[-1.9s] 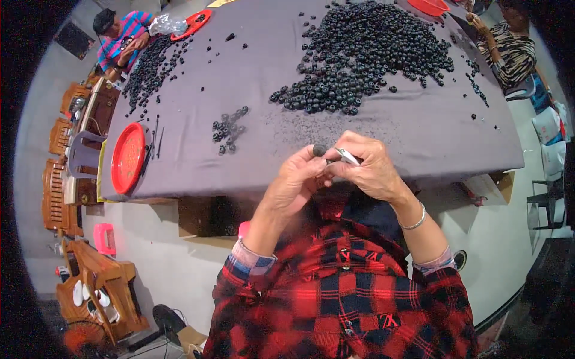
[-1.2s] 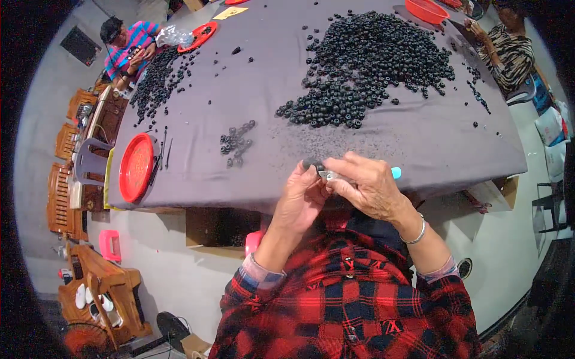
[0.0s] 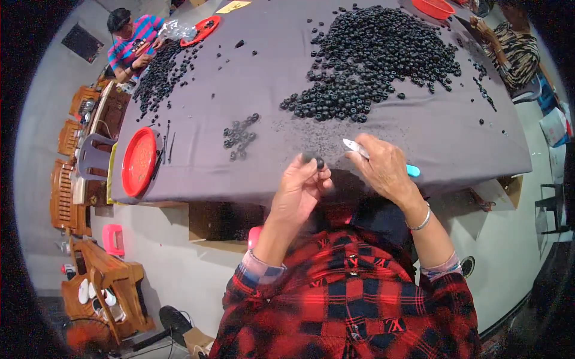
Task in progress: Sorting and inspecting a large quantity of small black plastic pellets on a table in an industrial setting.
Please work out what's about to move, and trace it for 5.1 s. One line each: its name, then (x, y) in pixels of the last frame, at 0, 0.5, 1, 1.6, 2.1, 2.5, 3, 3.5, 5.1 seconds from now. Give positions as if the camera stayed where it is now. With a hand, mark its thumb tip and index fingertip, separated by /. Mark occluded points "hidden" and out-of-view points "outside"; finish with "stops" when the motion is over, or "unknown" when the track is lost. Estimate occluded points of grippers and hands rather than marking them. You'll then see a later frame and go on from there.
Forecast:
craft knife with teal handle: (377, 157) (385, 155) (386, 156) (391, 154) (391, 154) (390, 152) (385, 156) (386, 157) (363, 170)
handful of black plastic beads: (240, 136) (240, 136) (249, 122) (191, 188) hidden hidden hidden hidden hidden
black plastic bead: hidden hidden hidden hidden hidden hidden hidden (292, 124) (331, 173)
left hand: (311, 159)/(312, 160) (258, 148)/(231, 136) (270, 126)/(261, 116) (204, 179)/(197, 177) (181, 193)/(174, 195) (196, 158)/(192, 159) (286, 109)/(285, 95) (294, 127)/(293, 114) (325, 173)/(329, 167)
right hand: (353, 153)/(361, 146) (362, 149)/(373, 146) (362, 148)/(372, 146) (366, 144)/(377, 141) (366, 142)/(378, 142) (364, 145)/(374, 142) (361, 149)/(372, 145) (362, 151)/(374, 148) (346, 172)/(344, 167)

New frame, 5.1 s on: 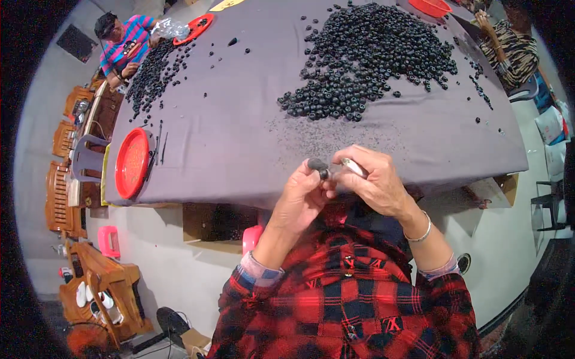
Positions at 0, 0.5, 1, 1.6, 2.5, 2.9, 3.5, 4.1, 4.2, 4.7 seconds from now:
craft knife with teal handle: (358, 170) (355, 174) (360, 175) (347, 170) (378, 163) (381, 163) (360, 163) (365, 163) (364, 167) (358, 170)
black plastic bead: (324, 173) (316, 169) (324, 170) (326, 174) (233, 142) stops
black plastic bead: hidden hidden hidden hidden hidden (289, 114) (339, 163) (336, 173) (335, 174) (319, 160)
left hand: (319, 173)/(322, 167) (307, 169)/(307, 160) (316, 170)/(318, 167) (324, 173)/(326, 167) (297, 113)/(288, 105) (293, 118)/(285, 110) (336, 164)/(336, 143) (336, 172)/(334, 158) (333, 174)/(332, 160) (312, 159)/(316, 154)
right hand: (340, 172)/(338, 166) (335, 178)/(330, 165) (332, 174)/(329, 164) (330, 174)/(334, 173) (355, 159)/(364, 157) (357, 160)/(363, 159) (343, 170)/(340, 156) (341, 176)/(340, 173) (340, 171)/(338, 173) (338, 175)/(335, 161)

